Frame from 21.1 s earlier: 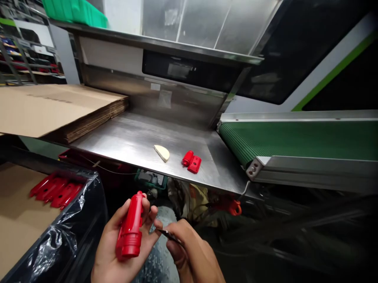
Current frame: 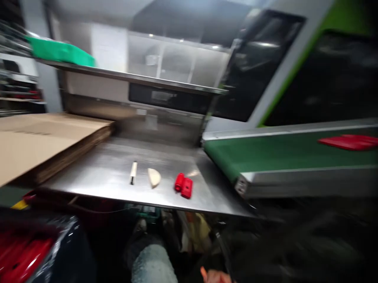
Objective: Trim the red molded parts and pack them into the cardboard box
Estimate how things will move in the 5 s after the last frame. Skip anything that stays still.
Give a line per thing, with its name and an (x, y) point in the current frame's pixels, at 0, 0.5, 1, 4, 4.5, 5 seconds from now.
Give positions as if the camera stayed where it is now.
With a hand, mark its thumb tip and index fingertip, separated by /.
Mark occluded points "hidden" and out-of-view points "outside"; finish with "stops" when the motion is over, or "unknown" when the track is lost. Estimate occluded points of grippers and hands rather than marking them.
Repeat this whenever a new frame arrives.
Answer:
red molded plastic part: (184, 186) (184, 186) (191, 241) hidden hidden (116, 252)
orange-handled cutters: hidden (250, 240) hidden (229, 233) stops

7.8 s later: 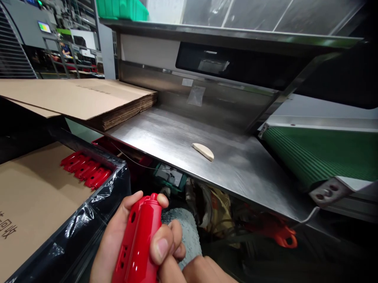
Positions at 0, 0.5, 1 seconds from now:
red molded plastic part: (139, 242) (146, 239) hidden
left hand: (149, 193)/(157, 203) (154, 193)/(165, 202) unknown

